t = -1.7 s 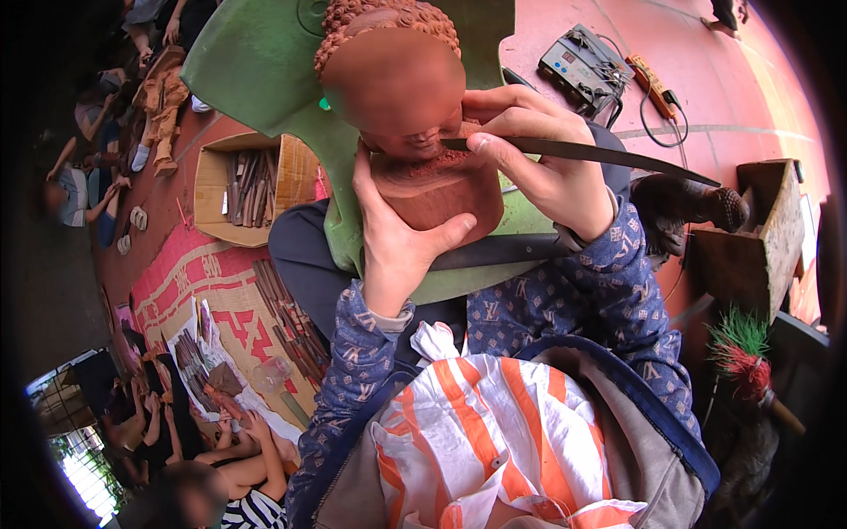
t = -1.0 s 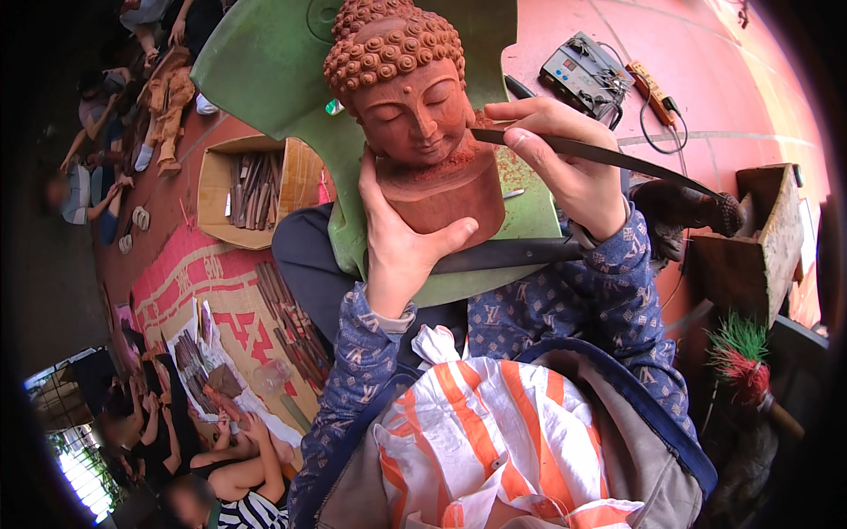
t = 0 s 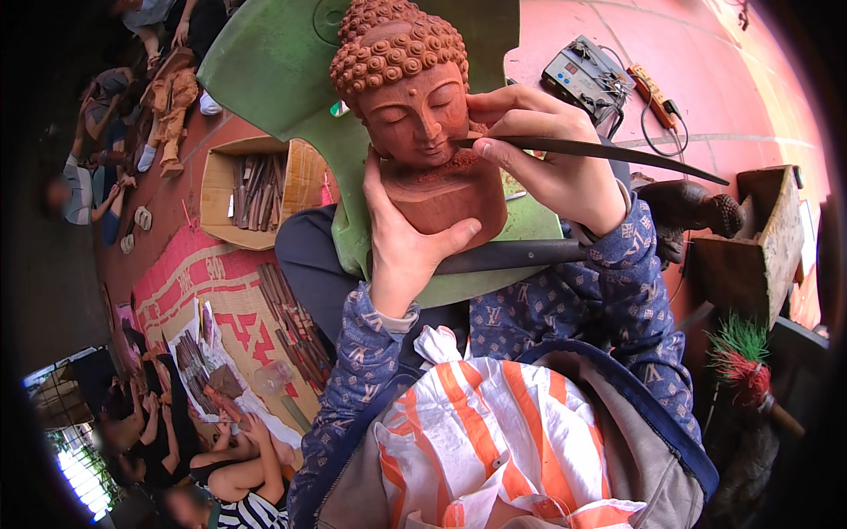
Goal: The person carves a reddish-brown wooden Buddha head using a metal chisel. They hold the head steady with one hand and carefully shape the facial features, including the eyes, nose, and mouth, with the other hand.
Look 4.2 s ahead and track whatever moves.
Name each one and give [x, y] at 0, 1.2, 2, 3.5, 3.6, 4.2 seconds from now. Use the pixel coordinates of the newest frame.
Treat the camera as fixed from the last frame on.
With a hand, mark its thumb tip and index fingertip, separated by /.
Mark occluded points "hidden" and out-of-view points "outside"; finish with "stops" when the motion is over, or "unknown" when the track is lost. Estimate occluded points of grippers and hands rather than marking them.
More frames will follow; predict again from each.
long flat metal chisel: [590, 149] [570, 165] [587, 147] [582, 157] [577, 162] [576, 146]
right hand: [477, 155]/[482, 138] [459, 165]/[469, 153] [467, 157]/[475, 150] [465, 154]/[472, 146] [464, 155]/[470, 146] [472, 158]/[475, 145]

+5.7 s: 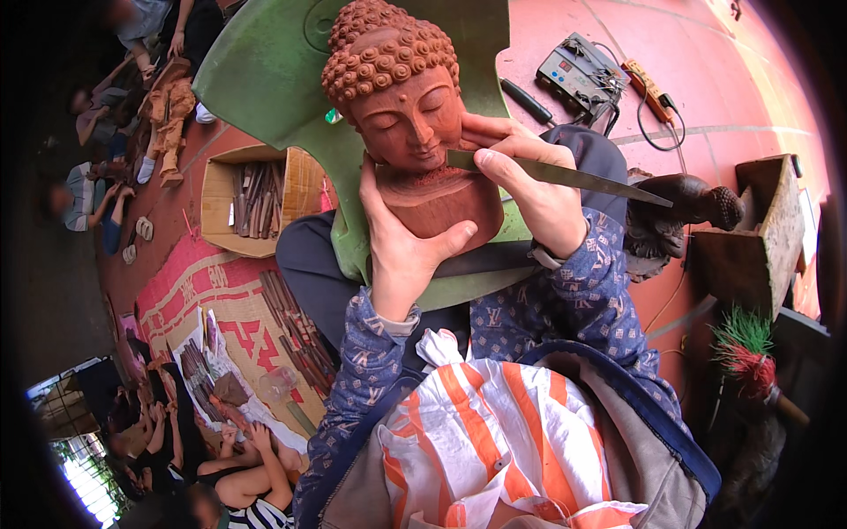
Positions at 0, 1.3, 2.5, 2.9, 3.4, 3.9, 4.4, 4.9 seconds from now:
long flat metal chisel: [559, 175] [554, 192] [553, 173] [561, 162] [566, 151] [565, 190] [542, 206] [556, 180]
right hand: [474, 163]/[465, 160] [463, 173]/[460, 167] [473, 165]/[465, 158] [470, 165]/[461, 151] [479, 159]/[470, 152] [471, 172]/[467, 167] [458, 181]/[458, 169] [468, 179]/[464, 167]

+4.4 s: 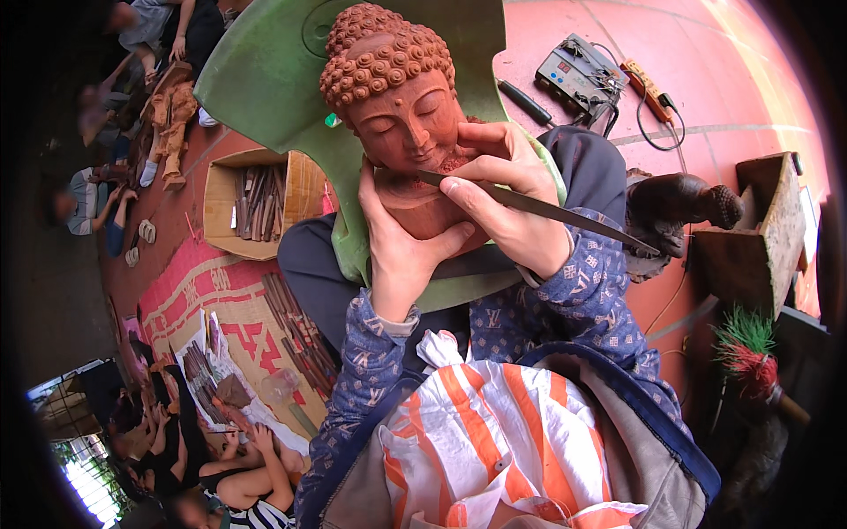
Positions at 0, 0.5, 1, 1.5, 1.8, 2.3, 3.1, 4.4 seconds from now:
long flat metal chisel: [540, 208] [554, 181] [607, 224] [502, 258] [471, 255] [469, 260] [516, 229] [508, 254]
left hand: [470, 228]/[367, 156] [468, 229]/[367, 158] [455, 249]/[396, 202] [538, 308]/[521, 283] [508, 277]/[484, 269] [500, 280]/[461, 221] [456, 231]/[378, 175] [460, 230]/[381, 172]
right hand: [457, 184]/[457, 171] [467, 182]/[462, 169] [541, 172]/[549, 167] [461, 216]/[472, 183] [448, 214]/[463, 169] [453, 207]/[453, 172] [466, 202]/[463, 177] [465, 197]/[456, 170]

